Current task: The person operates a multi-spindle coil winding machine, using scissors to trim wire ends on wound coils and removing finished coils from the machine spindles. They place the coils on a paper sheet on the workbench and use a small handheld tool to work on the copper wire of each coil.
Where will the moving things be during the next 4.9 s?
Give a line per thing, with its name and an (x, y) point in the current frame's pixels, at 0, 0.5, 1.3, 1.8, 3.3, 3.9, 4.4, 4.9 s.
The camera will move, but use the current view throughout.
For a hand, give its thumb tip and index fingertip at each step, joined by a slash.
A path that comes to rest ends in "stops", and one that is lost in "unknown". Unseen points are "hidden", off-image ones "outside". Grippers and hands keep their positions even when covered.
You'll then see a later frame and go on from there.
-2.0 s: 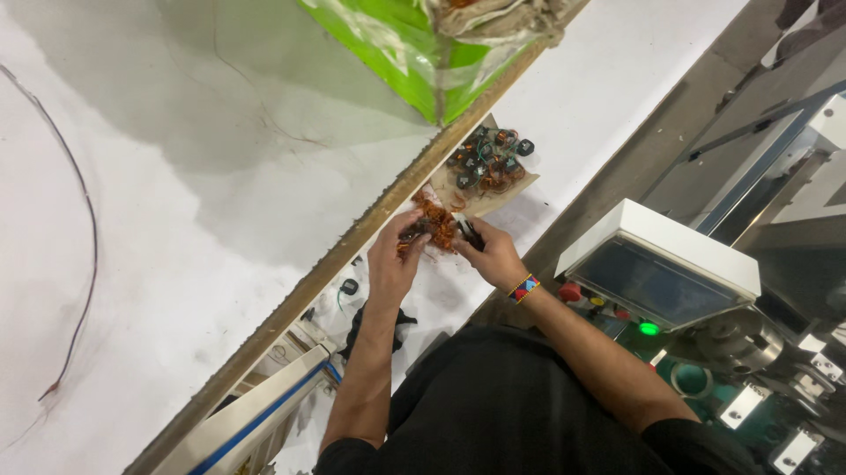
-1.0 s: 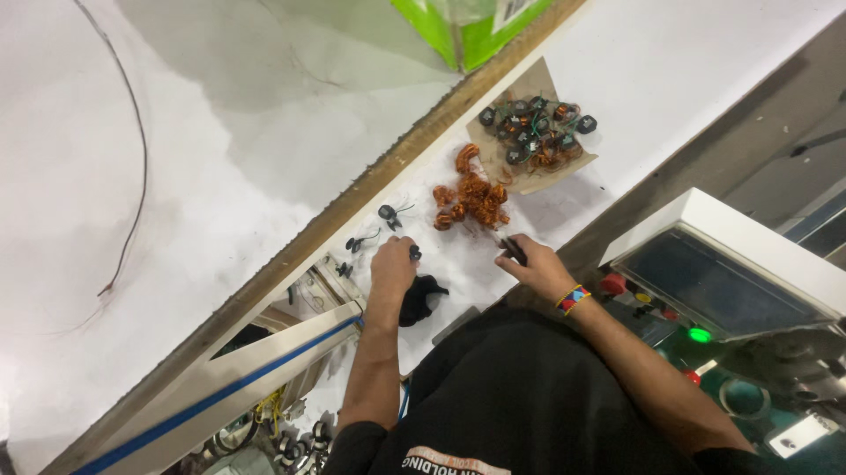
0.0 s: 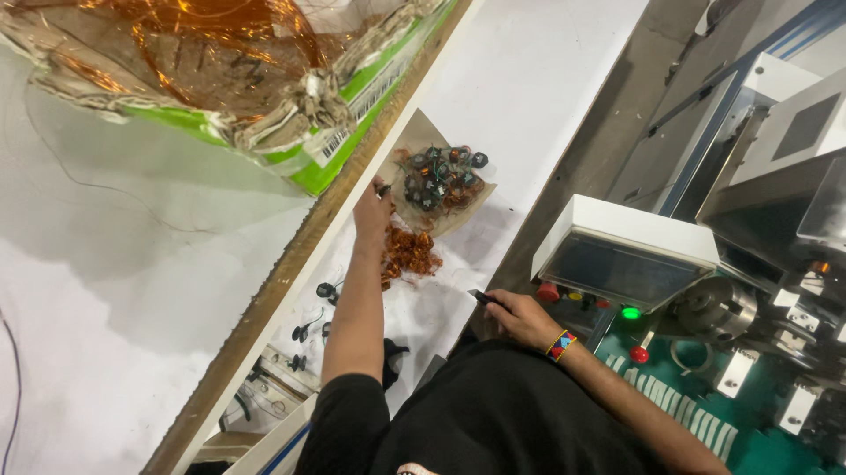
black utility knife: (486, 300) (465, 277) (473, 298) (481, 293) (471, 291) (477, 322) (469, 306) (467, 311)
copper-wound black bobbin: (383, 191) (433, 275) (446, 300) (435, 287) (443, 289) (457, 325) (437, 302) (439, 309)
left hand: (396, 188)/(384, 172) (444, 287)/(431, 261) (451, 319)/(447, 291) (442, 303)/(433, 274) (449, 302)/(434, 277) (459, 338)/(458, 311) (441, 315)/(437, 289) (444, 326)/(439, 297)
right hand: (489, 307)/(483, 302) (468, 284)/(471, 276) (472, 306)/(488, 299) (479, 296)/(481, 287) (466, 297)/(474, 288) (481, 325)/(501, 311) (466, 309)/(475, 299) (465, 317)/(483, 309)

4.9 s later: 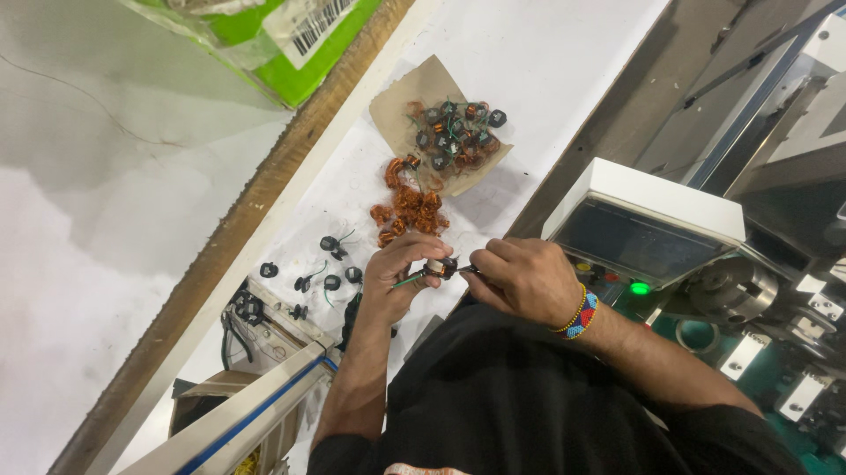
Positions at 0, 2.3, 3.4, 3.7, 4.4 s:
black utility knife: (469, 269) (506, 284) stops
left hand: (445, 284)/(442, 255) (601, 275)/(597, 289) (582, 261)/(591, 275) (578, 298)/(577, 308) (457, 226)/(451, 217)

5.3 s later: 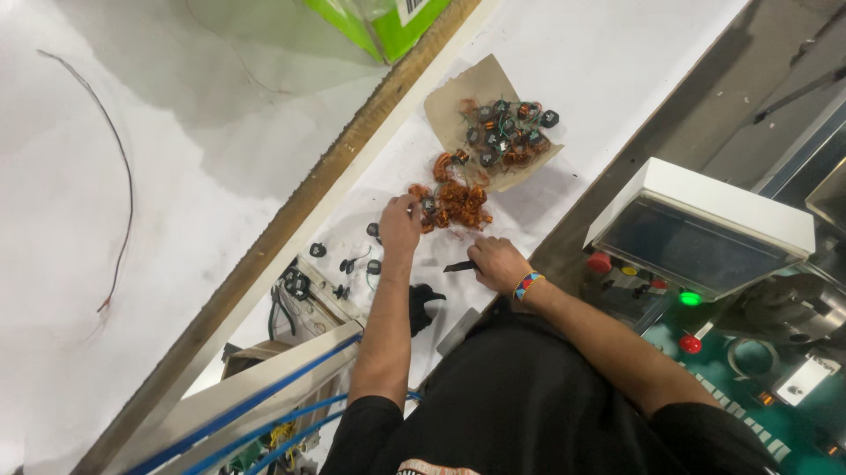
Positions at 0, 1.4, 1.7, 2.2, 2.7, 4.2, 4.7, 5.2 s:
black utility knife: (463, 267) (495, 252) (493, 265) (501, 288) (502, 281) (497, 261) (502, 268) (504, 263)
copper-wound black bobbin: (427, 205) (465, 239) (467, 252) (470, 281) (468, 261) stops
left hand: (420, 201)/(417, 194) (467, 257)/(468, 223) (468, 269)/(474, 237) (467, 295)/(477, 266) (472, 283)/(471, 251) (481, 271)/(459, 247) (477, 277)/(466, 246) (484, 276)/(467, 248)
right hand: (477, 271)/(473, 257) (495, 254)/(499, 237) (492, 264)/(505, 257) (493, 287)/(517, 278) (498, 283)/(515, 272) (485, 266)/(492, 258) (498, 278)/(504, 266) (494, 269)/(502, 260)

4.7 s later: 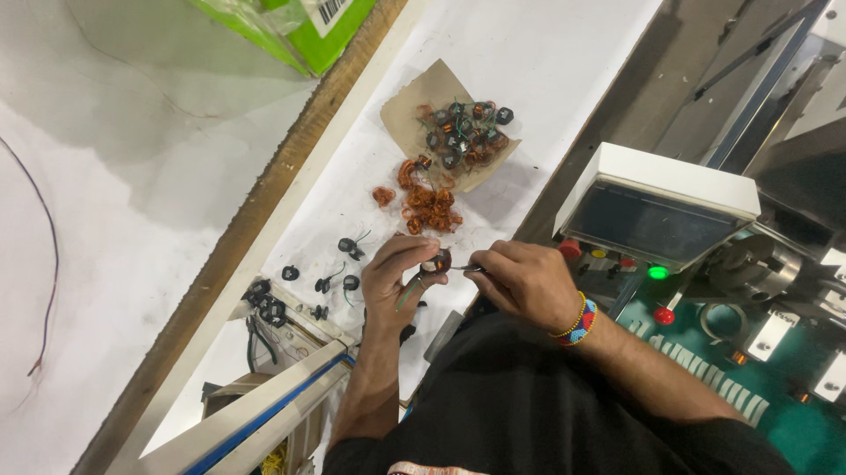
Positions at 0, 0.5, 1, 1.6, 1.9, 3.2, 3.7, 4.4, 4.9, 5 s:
black utility knife: (468, 268) (466, 264) (469, 259) (480, 249) (482, 267) (442, 304) (437, 305) stops
copper-wound black bobbin: (438, 261) (441, 259) (440, 253) (448, 242) (435, 262) (430, 297) stops
left hand: (451, 279)/(435, 250) (458, 277)/(437, 252) (450, 268)/(433, 242) (451, 255)/(441, 230) (434, 273)/(431, 253) (432, 307)/(428, 299) stops
right hand: (471, 278)/(475, 265) (466, 269)/(472, 259) (461, 267)/(465, 265) (474, 255)/(479, 251) (482, 273)/(490, 275) (454, 313)/(456, 308) (445, 315)/(450, 309) stops

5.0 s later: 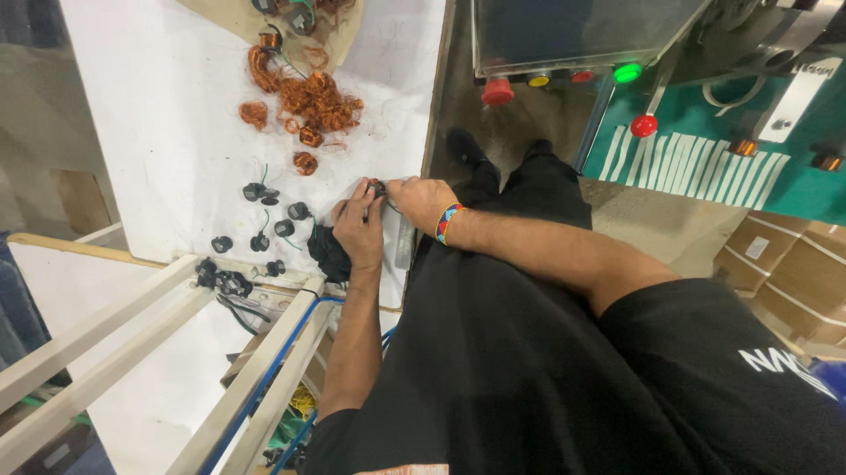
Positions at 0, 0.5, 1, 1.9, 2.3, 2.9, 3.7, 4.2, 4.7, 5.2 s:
black utility knife: (387, 190) (412, 152) (377, 153) (386, 138) (385, 131) (392, 82) (381, 123) (398, 182) stops
copper-wound black bobbin: (377, 189) (345, 181) (331, 157) (350, 157) (360, 167) (238, 134) (329, 146) (388, 189) (384, 198) (379, 208)
left hand: (379, 198)/(371, 193) (334, 187)/(336, 170) (331, 170)/(320, 142) (353, 178)/(326, 155) (366, 185)/(341, 167) (259, 145)/(227, 123) (340, 150)/(313, 137) (395, 194)/(375, 177) (393, 194)/(371, 183) (383, 209)/(373, 198)
right hand: (405, 199)/(405, 191) (416, 167)/(424, 158) (372, 159)/(381, 150) (359, 166)/(362, 146) (377, 157)/(367, 155) (378, 96)/(377, 103) (388, 138)/(388, 125) (407, 188)/(416, 177) stops

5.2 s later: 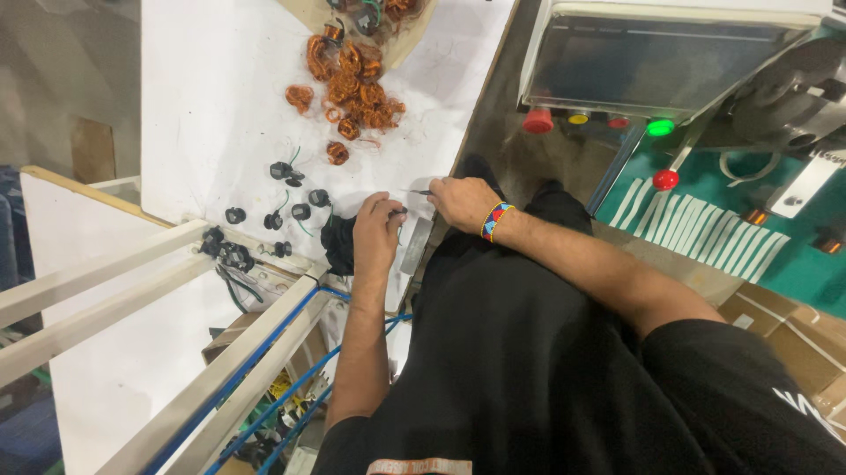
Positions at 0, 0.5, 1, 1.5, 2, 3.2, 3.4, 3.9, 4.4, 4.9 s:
black utility knife: (424, 193) (435, 197) (452, 224) (443, 239) (425, 243) (423, 241) (425, 242) (422, 239) (423, 217) (410, 172)
copper-wound black bobbin: (398, 212) (390, 218) (396, 235) (414, 237) (415, 245) (416, 243) (417, 243) (418, 241) (385, 233) (372, 177)
left hand: (402, 215)/(394, 202) (402, 221)/(390, 219) (405, 238)/(393, 237) (411, 249)/(406, 232) (412, 255)/(406, 238) (415, 251)/(407, 236) (416, 251)/(407, 236) (416, 250)/(410, 236) (388, 230)/(375, 215) (376, 194)/(361, 162)
right hand: (430, 200)/(440, 193) (442, 204)/(448, 196) (460, 230)/(468, 223) (451, 244)/(458, 235) (443, 248)/(442, 241) (442, 246)/(441, 241) (444, 247)/(444, 241) (435, 240)/(436, 233) (434, 232)/(432, 218) (418, 181)/(426, 175)

